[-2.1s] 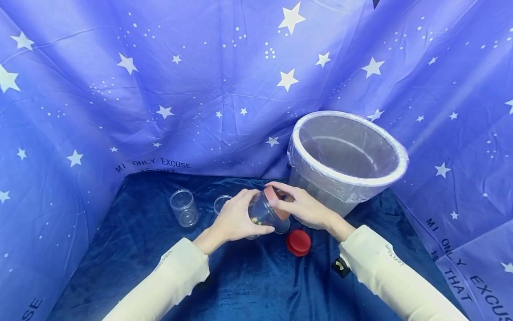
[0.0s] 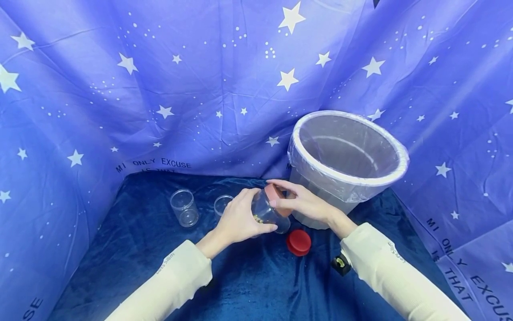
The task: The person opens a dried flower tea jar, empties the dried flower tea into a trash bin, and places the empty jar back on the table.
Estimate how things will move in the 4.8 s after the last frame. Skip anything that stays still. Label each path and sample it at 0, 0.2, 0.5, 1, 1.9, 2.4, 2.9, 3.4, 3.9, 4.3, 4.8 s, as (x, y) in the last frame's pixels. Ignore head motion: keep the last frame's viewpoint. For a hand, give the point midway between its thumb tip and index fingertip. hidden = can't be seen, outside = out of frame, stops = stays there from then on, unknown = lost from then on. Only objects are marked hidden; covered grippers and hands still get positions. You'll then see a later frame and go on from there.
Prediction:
clear plastic flower tea jar: (261, 209) (261, 210) (262, 215) (263, 215) (263, 209) (259, 205) (254, 198) (249, 191) (247, 188) stops
salmon-pink jar lid: (278, 200) (278, 196) (277, 200) (279, 200) (281, 199) (280, 196) (281, 198) (282, 199) (281, 199) (279, 205) (276, 212)
left hand: (275, 208) (276, 207) (278, 212) (277, 211) (276, 208) (274, 204) (265, 196) (257, 188) (255, 185) (253, 181) (255, 180)
right hand: (275, 192) (276, 189) (276, 194) (276, 188) (279, 189) (278, 187) (281, 188) (280, 189) (280, 190) (277, 198) (275, 207)

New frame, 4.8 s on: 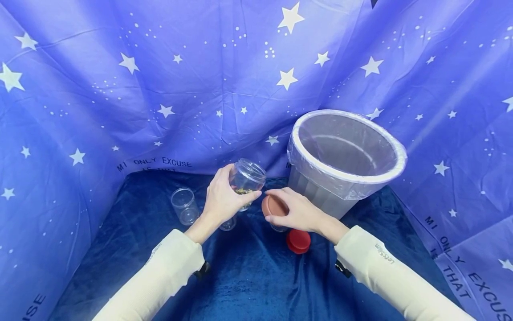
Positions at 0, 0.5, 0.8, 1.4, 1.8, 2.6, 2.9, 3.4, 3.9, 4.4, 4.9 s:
salmon-pink jar lid: (276, 210) (279, 218) (277, 225) (274, 235) (270, 240) (271, 248) stops
right hand: (274, 205) (277, 218) (275, 225) (272, 236) (269, 242) (268, 251) stops

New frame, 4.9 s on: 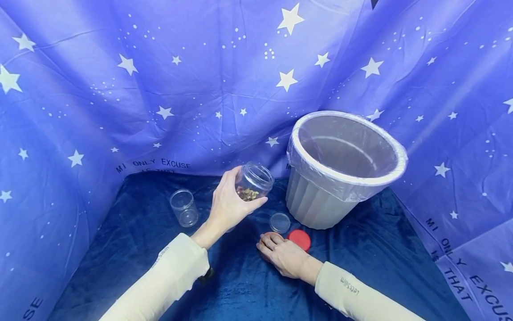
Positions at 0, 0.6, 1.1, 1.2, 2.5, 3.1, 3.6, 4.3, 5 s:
clear plastic flower tea jar: (252, 185) (250, 183) (248, 182) (248, 182) (236, 176) (231, 175) (231, 176) (228, 172) (228, 169)
left hand: (261, 182) (258, 181) (257, 180) (256, 180) (244, 168) (238, 167) (238, 168) (234, 165) (235, 162)
right hand: (270, 254) (269, 248) (273, 226) (274, 222) (276, 189) (292, 164) (313, 147) (356, 128) (394, 129)

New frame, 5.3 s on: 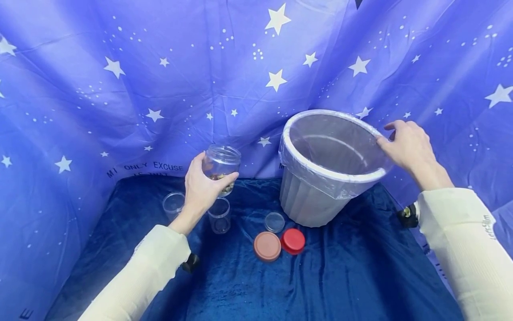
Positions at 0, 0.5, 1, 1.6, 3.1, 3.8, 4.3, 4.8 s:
clear plastic flower tea jar: (221, 169) (226, 168) (227, 168) (232, 162) (265, 137) (277, 134) (285, 132) (290, 132)
left hand: (228, 162) (235, 162) (236, 161) (242, 155) (268, 137) (279, 133) (288, 131) (289, 129)
right hand: (391, 130) (402, 145) (397, 157) stops

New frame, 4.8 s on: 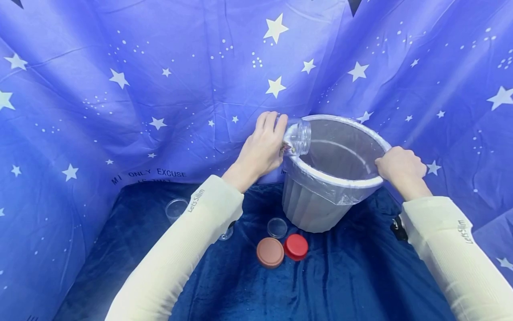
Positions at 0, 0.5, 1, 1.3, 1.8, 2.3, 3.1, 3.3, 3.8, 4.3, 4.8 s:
clear plastic flower tea jar: (289, 137) (297, 138) (302, 137) (304, 137) (306, 137) (307, 138) (309, 137) (309, 137) (303, 135) (293, 135) (290, 135)
left hand: (288, 134) (295, 129) (301, 129) (302, 130) (306, 132) (310, 131) (322, 130) (323, 134) (304, 133) (294, 135) (294, 136)

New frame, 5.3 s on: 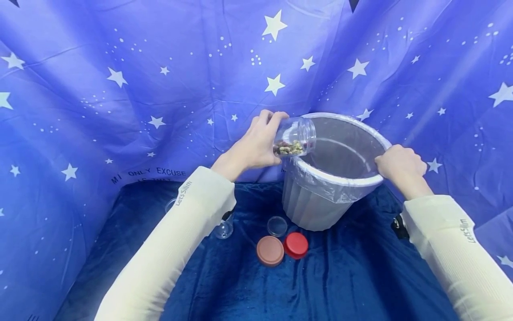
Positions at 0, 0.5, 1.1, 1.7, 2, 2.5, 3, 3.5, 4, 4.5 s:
clear plastic flower tea jar: (293, 136) (295, 135) (303, 134) (309, 134) (315, 138) (319, 144) (315, 140) (309, 137) (306, 135) (303, 134)
left hand: (292, 138) (298, 136) (312, 130) (322, 123) (333, 131) (336, 139) (328, 134) (316, 129) (312, 126) (307, 125)

